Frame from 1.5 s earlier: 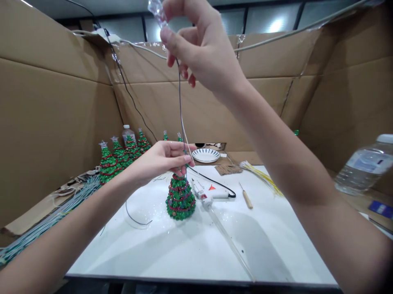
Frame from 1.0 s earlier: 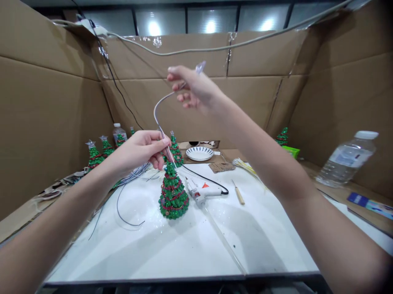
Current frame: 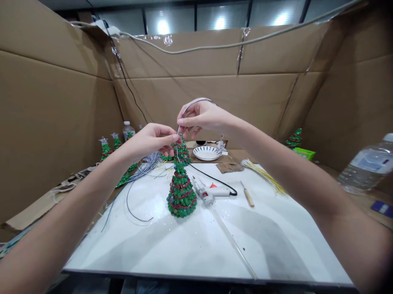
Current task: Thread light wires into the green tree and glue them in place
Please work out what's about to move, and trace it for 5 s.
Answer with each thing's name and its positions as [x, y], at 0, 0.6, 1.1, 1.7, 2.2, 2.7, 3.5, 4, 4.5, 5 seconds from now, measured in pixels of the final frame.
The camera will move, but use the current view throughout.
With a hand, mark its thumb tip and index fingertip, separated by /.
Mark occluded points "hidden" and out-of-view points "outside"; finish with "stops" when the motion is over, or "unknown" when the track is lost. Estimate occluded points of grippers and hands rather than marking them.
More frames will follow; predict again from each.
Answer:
clear star light with wires: [221, 145] [226, 147] [224, 148] [229, 150] [232, 154] [238, 156] [236, 157] [236, 157] [229, 159] [225, 158]
left hand: [183, 138]/[182, 145] [183, 150]/[180, 152] [180, 151]/[177, 155] [181, 152]/[178, 156] [181, 152]/[180, 154] [184, 155]/[183, 155] [184, 160]/[184, 160] [181, 160]/[179, 163] [184, 156]/[185, 156] [181, 158]/[180, 161]
right hand: [176, 127]/[179, 125] [178, 124]/[182, 122] [176, 126]/[179, 126] [180, 129]/[184, 127] [185, 135]/[187, 131] [190, 138]/[192, 136] [190, 140]/[192, 138] [190, 142]/[191, 140] [185, 145]/[184, 144] [181, 144]/[182, 144]

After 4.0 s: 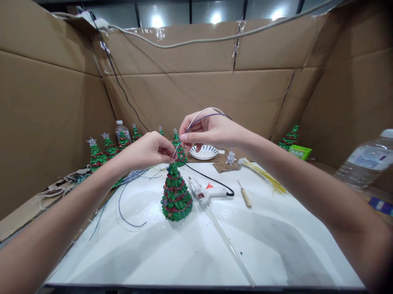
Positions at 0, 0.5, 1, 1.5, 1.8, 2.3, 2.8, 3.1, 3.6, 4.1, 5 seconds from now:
green Christmas tree with red garland: [176, 194] [176, 194] [176, 194] [176, 194] [176, 194] [176, 194] [176, 194] [176, 194] [176, 194] [175, 195] [163, 167]
clear star light with wires: [231, 158] [224, 159] [219, 158] [215, 162] [209, 128] [219, 110] [204, 117] [182, 108] [171, 126] [172, 130] [156, 107]
left hand: [173, 161]/[172, 164] [177, 157]/[178, 156] [174, 158]/[173, 162] [175, 160]/[173, 165] [176, 159]/[177, 160] [179, 155]/[179, 155] [177, 154]/[179, 158] [179, 152]/[181, 150] [178, 154]/[181, 148] [184, 191]/[180, 175] [177, 152]/[171, 141]
right hand: [181, 142]/[182, 140] [176, 145]/[176, 143] [172, 144]/[174, 144] [169, 153]/[170, 151] [166, 142]/[173, 147] [165, 116]/[178, 133] [155, 130]/[176, 138] [159, 116]/[177, 120] [158, 115]/[173, 125] [160, 118]/[174, 126] [142, 92]/[158, 106]

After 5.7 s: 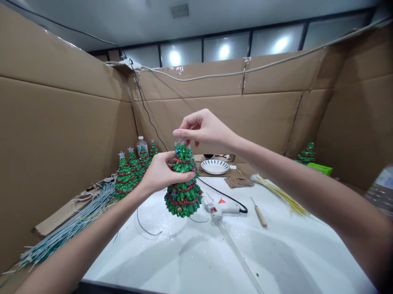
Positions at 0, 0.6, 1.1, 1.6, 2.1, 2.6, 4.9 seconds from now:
green Christmas tree with red garland: [184, 185] [183, 186] [180, 183] [179, 178] [158, 156] [155, 154] [183, 209]
clear star light with wires: [182, 140] [177, 136] [179, 138] [178, 134] [136, 118] [129, 115] [181, 177]
left hand: [195, 174]/[190, 165] [193, 172]/[189, 164] [194, 170]/[184, 168] [192, 164]/[182, 163] [161, 135]/[156, 141] [155, 132]/[150, 138] [193, 198]/[181, 194]
right hand: [171, 133]/[181, 140] [173, 129]/[177, 140] [173, 138]/[179, 142] [174, 134]/[179, 141] [188, 172]/[184, 174] [171, 189]/[176, 196] [187, 190]/[183, 187]

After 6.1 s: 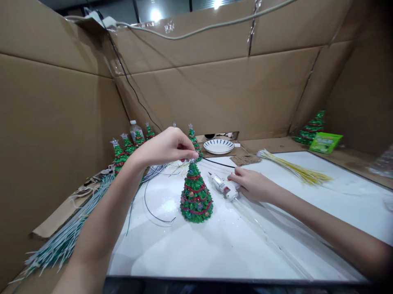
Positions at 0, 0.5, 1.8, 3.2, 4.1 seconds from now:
white hot glue gun: [228, 189] [232, 165] [218, 179] hidden [235, 182]
left hand: [199, 155]/[193, 162] [198, 158]/[193, 164] [196, 154]/[191, 158] [189, 148]/[187, 152] [192, 150]/[189, 154]
right hand: [243, 185]/[231, 182] [224, 173]/[226, 175] [199, 195]/[206, 183] unknown

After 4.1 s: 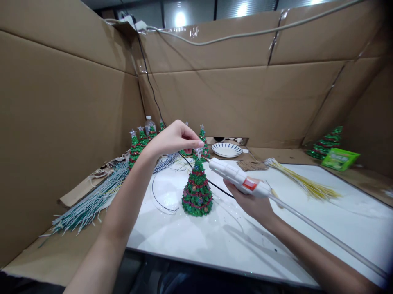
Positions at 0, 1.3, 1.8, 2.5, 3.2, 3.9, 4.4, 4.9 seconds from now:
left hand: [205, 146]/[200, 150] [204, 147]/[200, 150] [204, 147]/[201, 150] [204, 148]/[201, 150] [204, 148]/[203, 148] [203, 148]/[205, 147] [202, 147]/[207, 147] [202, 148]/[209, 146]

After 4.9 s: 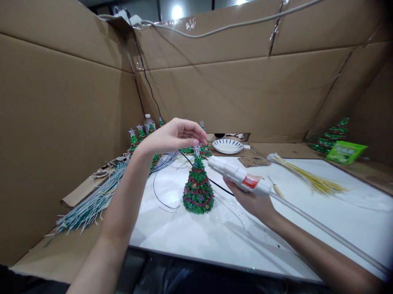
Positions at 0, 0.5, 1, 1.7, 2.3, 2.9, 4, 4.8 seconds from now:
left hand: [201, 145]/[208, 142] [201, 145]/[209, 143] [197, 146]/[209, 143] [201, 147]/[208, 144] [201, 147]/[206, 144] [200, 147]/[203, 142] [202, 155]/[202, 151] [198, 150]/[203, 149]

